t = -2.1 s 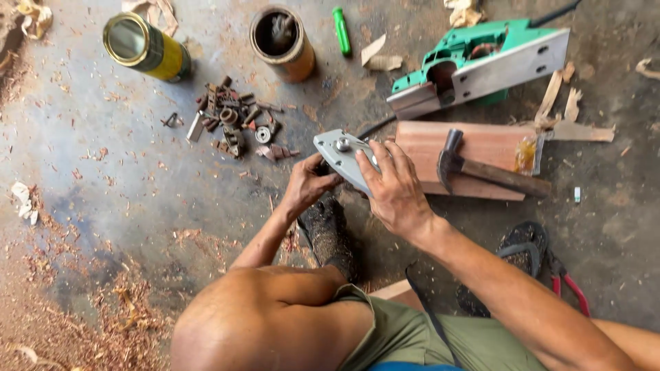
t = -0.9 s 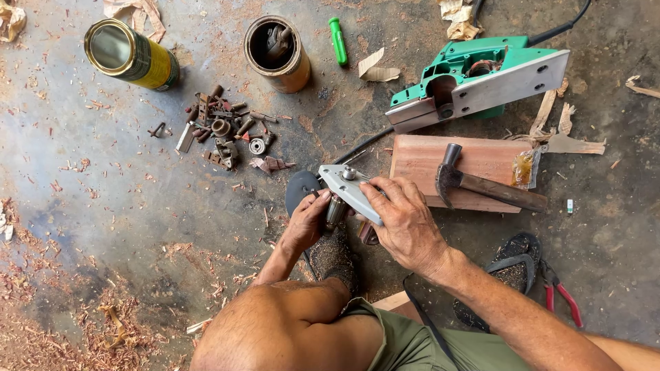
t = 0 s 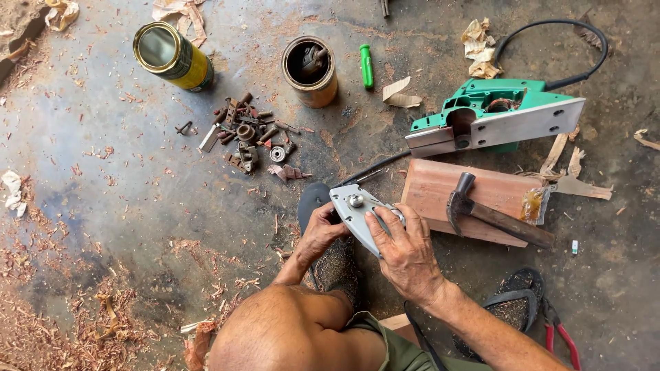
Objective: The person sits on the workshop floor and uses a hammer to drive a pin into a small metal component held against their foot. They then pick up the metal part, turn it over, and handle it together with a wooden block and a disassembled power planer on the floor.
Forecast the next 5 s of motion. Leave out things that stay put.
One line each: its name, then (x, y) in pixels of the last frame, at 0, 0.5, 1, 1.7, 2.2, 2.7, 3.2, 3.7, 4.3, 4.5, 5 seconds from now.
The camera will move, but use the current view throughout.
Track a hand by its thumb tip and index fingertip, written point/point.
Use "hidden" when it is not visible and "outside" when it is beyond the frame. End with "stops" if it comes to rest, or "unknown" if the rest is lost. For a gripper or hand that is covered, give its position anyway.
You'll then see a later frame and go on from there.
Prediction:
grey metal planer side plate with rotor and cutter drum: (359, 215) (357, 217) (358, 213) (358, 211) (356, 209) (339, 227) (328, 243) (326, 255) (328, 252) (324, 249) (345, 253)
left hand: (354, 223)/(356, 209) (347, 221)/(351, 205) (333, 230)/(337, 201) (332, 211)/(339, 212) (339, 216)/(342, 211) (322, 214)/(326, 216) (312, 229)/(316, 231) (306, 242)/(309, 245) (304, 253)/(304, 238) (305, 258)/(305, 244) (316, 259)/(313, 254)
right hand: (384, 254)/(368, 214) (371, 246)/(368, 211) (363, 233)/(367, 209) (363, 231)/(368, 204) (369, 238)/(385, 198) (370, 256)/(363, 229) (362, 278)/(356, 247) (355, 292)/(351, 262) (359, 289)/(353, 265) (358, 283)/(352, 263) (351, 303)/(352, 279)

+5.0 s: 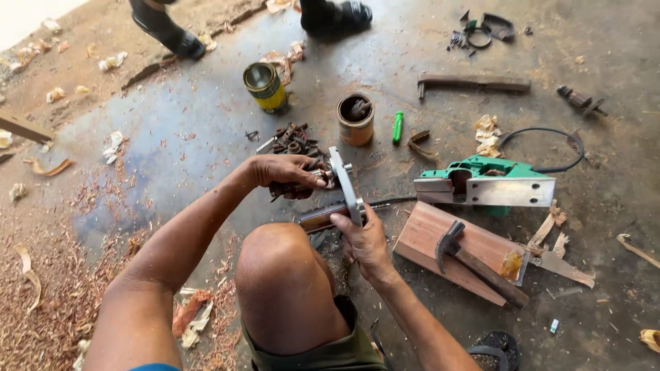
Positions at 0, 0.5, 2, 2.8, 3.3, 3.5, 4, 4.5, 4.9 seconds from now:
grey metal planer side plate with rotor and cutter drum: (344, 189) (341, 174) (356, 151) (353, 158) (351, 161) (358, 168) (389, 223) (380, 229) (376, 230)
thin dark metal pin punch: hidden (258, 169) (283, 170) (279, 174) (277, 170) (298, 174) hidden hidden hidden
left hand: (324, 184)/(322, 187) (296, 173)/(312, 149) (312, 124)/(317, 135) (310, 127)/(313, 146) (309, 153)/(312, 146) (322, 161)/(329, 160) (377, 222)/(386, 206) (374, 224)/(381, 209) (373, 228)/(380, 215)
right hand: (335, 218)/(341, 213) (331, 191)/(326, 192) (347, 166)/(341, 172) (342, 180)/(344, 178) (336, 185)/(349, 188) (346, 199)/(371, 191) (407, 261)/(418, 220) (398, 262)/(408, 222) (390, 264)/(403, 223)

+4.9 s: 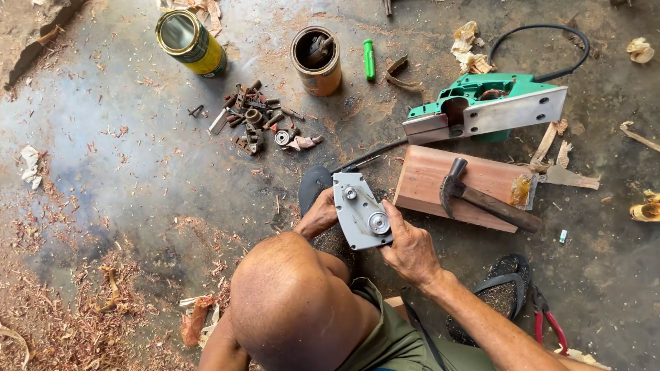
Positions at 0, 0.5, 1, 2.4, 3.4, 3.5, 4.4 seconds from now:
grey metal planer side plate with rotor and cutter drum: (360, 210) (353, 217) (350, 235) (355, 196) stops
left hand: (355, 207)/(358, 190) (355, 209)/(358, 197) (358, 210)/(360, 202) (339, 212)/(332, 195) (342, 205)/(327, 198) (341, 208)/(325, 196) (334, 205)/(332, 200)
right hand: (386, 244)/(387, 199) (379, 255)/(385, 210) (365, 215)/(366, 206) (364, 214)/(368, 210) (350, 221)/(362, 201) (350, 220)/(362, 201) (350, 214)/(358, 196)

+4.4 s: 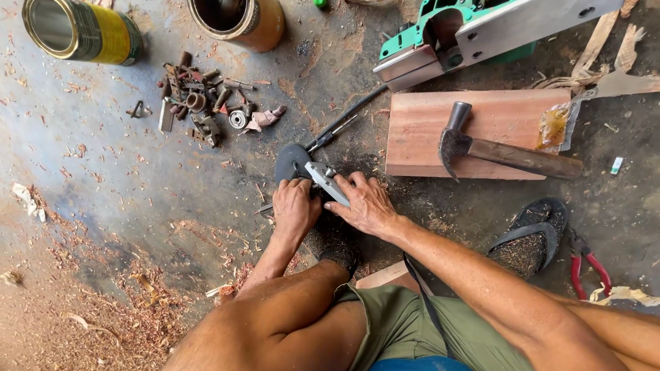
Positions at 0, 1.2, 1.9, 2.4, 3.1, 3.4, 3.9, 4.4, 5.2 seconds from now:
claw hammer with wooden handle: (488, 150) (474, 157) (373, 163) (349, 137) (340, 114) (335, 135) (338, 143) (342, 153) (368, 171)
thin dark metal pin punch: (268, 207) (319, 161) (320, 142) (325, 149) (320, 151) (318, 155) (316, 156) (311, 155) hidden
left hand: (312, 196)/(308, 189) (309, 118)/(316, 131) (336, 131)/(330, 158) (344, 139)/(332, 159) (342, 142)/(331, 161) (340, 146)/(333, 161) (338, 147)/(326, 161) (330, 146)/(326, 162) (326, 158)/(321, 155)
right hand: (329, 209)/(336, 178) (464, 170)/(487, 155) (364, 188)/(363, 141) (345, 164)/(339, 106) (335, 145)/(330, 105) (335, 156)/(321, 111) (340, 171)/(326, 128) (343, 174)/(333, 132) (364, 192)/(358, 138)

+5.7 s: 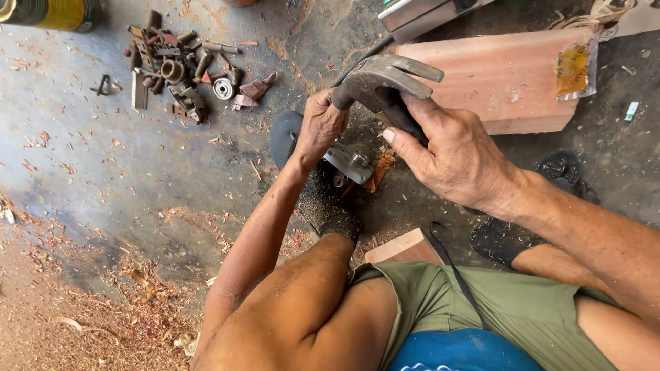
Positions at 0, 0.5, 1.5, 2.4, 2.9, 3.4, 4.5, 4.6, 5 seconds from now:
claw hammer with wooden handle: (397, 109) (380, 96) (364, 121) (405, 129) (414, 103) (409, 95) (421, 42) (397, 54) (427, 45)
thin dark metal pin punch: hidden (331, 114) (326, 123) (330, 122) (328, 111) (325, 97) (335, 105) stops
left hand: (349, 90)/(348, 112) (353, 101)/(348, 124) (347, 116)/(346, 123) (331, 136)/(331, 122) (322, 78)/(316, 104) (341, 86)/(338, 115) (357, 94)/(342, 122) stops
right hand: (391, 136)/(392, 91) (375, 123)/(368, 66) (358, 149)/(351, 87) (400, 154)/(393, 99) (406, 131)/(405, 94) (400, 116)/(405, 78) (421, 76)/(416, 25) (391, 82)/(391, 47) (411, 62)/(409, 17)

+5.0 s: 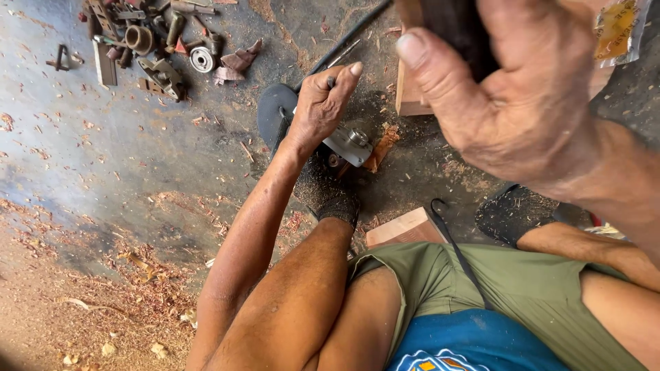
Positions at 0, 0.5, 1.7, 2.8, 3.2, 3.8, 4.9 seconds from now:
claw hammer with wooden handle: (456, 31) (382, 56) (428, 74) (429, 85) (416, 70) (412, 65) (410, 39)
thin dark metal pin punch: (330, 83) (321, 88) (272, 94) (296, 71) (319, 73) stops
left hand: (358, 70)/(344, 99) (349, 74)/(344, 98) (307, 71)/(300, 89) (317, 58)/(313, 83) (339, 56)/(338, 91) stops
right hand: (433, 52)/outside (384, 95)/(386, 59) (414, 98)/(428, 56) (426, 119)/(420, 79) (408, 105)/(404, 43) (402, 98)/(405, 40) (406, 65)/(399, 13)

